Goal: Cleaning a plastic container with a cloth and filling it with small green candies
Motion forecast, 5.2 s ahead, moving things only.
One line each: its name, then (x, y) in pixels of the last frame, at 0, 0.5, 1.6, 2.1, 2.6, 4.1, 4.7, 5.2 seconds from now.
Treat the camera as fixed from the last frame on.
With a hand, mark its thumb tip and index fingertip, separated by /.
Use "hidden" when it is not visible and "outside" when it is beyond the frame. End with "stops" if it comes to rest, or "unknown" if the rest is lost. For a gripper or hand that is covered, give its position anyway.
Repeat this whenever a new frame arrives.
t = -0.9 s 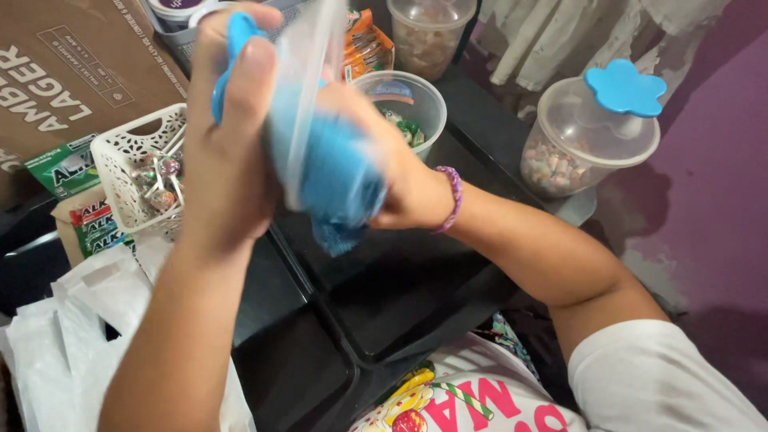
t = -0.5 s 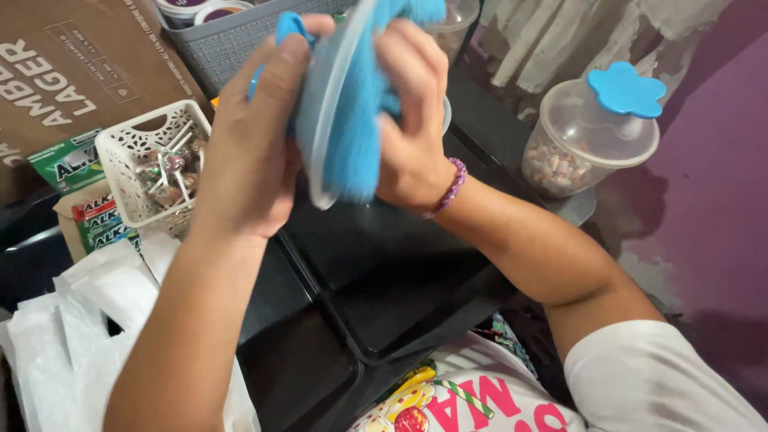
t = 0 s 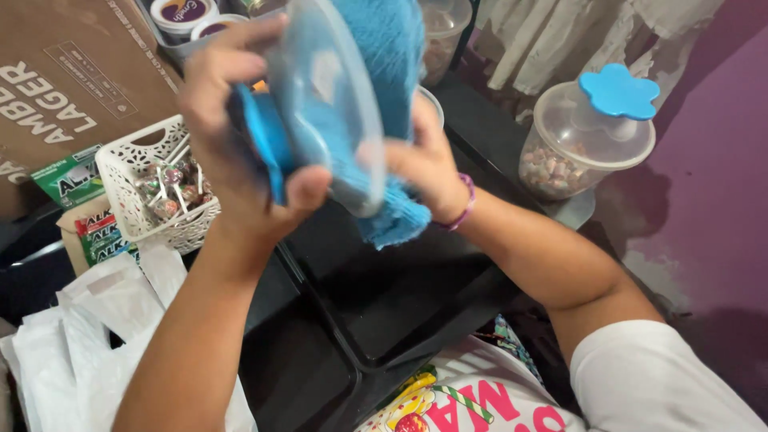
clear plastic lid with blue flower knob: (318, 110) (285, 78) (293, 50) (289, 27) (255, 148) (314, 125) (371, 105) (336, 88)
blue cloth: (384, 96) (372, 90) (328, 157) (378, 160) (260, 92) (364, 125) (426, 149) (383, 147)
left hand: (317, 173)/(261, 69) (204, 48)/(247, 61) (276, 125)/(260, 39) (312, 100)/(323, 45) (227, 68)/(251, 98) (295, 101)/(359, 136) (389, 227)/(402, 147) (391, 169)/(246, 83)
right hand: (363, 153)/(363, 90) (330, 164)/(342, 118) (324, 149)/(316, 89) (375, 128)/(392, 124) (326, 163)/(290, 105) (364, 183)/(366, 90) (423, 72)/(399, 82) (380, 62)/(382, 68)

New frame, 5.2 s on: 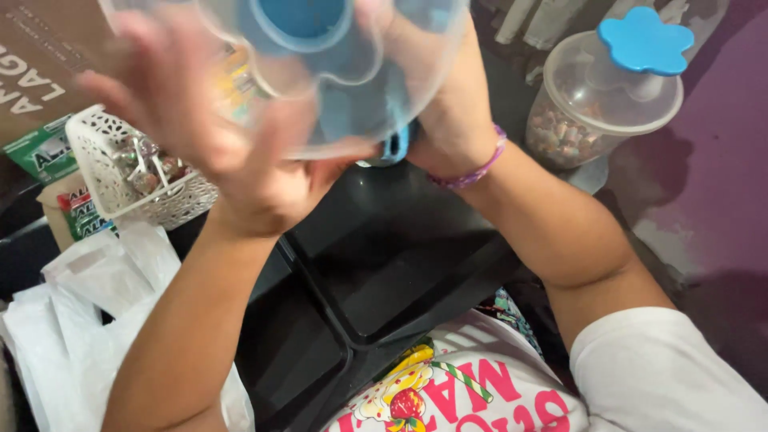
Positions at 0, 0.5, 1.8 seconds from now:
clear plastic lid with blue flower knob: (306, 42) (249, 69) (170, 52)
blue cloth: (366, 114) (402, 58) (221, 277)
left hand: (380, 140)/(197, 37) (303, 80)/(207, 18) (216, 68)/outside
right hand: (356, 6)/(361, 15) (407, 7)/outside (304, 353)/(226, 315)

